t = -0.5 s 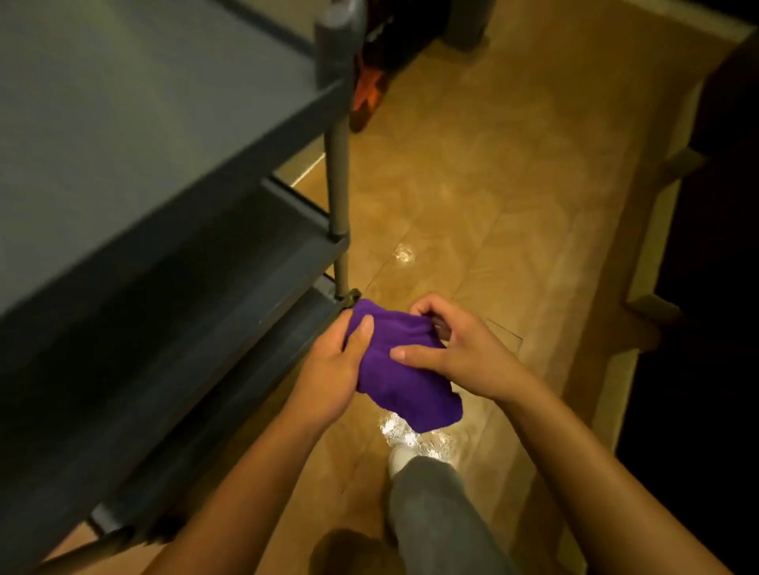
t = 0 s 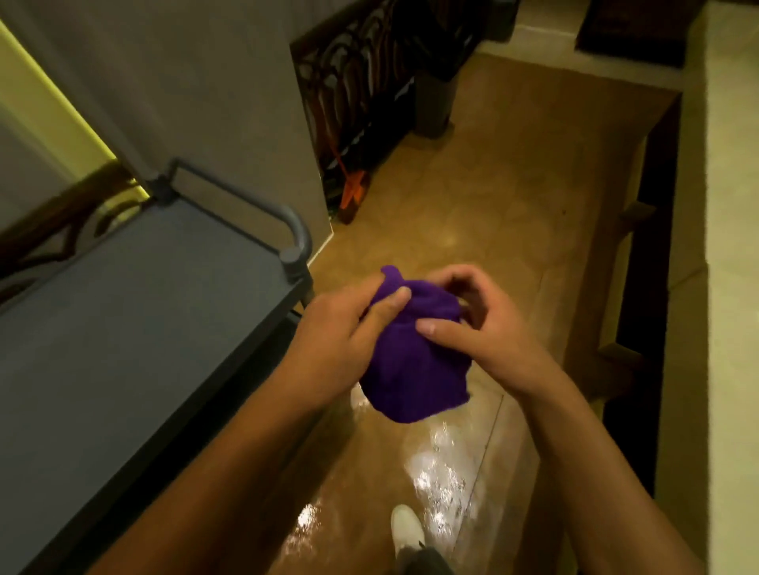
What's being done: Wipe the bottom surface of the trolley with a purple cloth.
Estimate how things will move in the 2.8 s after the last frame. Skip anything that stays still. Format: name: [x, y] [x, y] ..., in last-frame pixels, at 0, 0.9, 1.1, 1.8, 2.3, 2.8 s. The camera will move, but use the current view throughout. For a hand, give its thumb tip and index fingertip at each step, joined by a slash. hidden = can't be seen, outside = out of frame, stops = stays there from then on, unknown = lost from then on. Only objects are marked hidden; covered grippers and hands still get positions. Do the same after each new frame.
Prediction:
purple cloth: [414, 346] [339, 136] [296, 112] [219, 157] [232, 182] [229, 164]
left hand: [400, 291]/[397, 314] [324, 105]/[324, 82] [277, 71]/[276, 61] [192, 156]/[181, 163] [206, 186]/[187, 212] [244, 162]/[201, 187]
right hand: [417, 331]/[425, 292] [309, 83]/[313, 81] [294, 81]/[291, 105] [210, 140]/[194, 146] [217, 166]/[211, 161] [253, 154]/[202, 170]

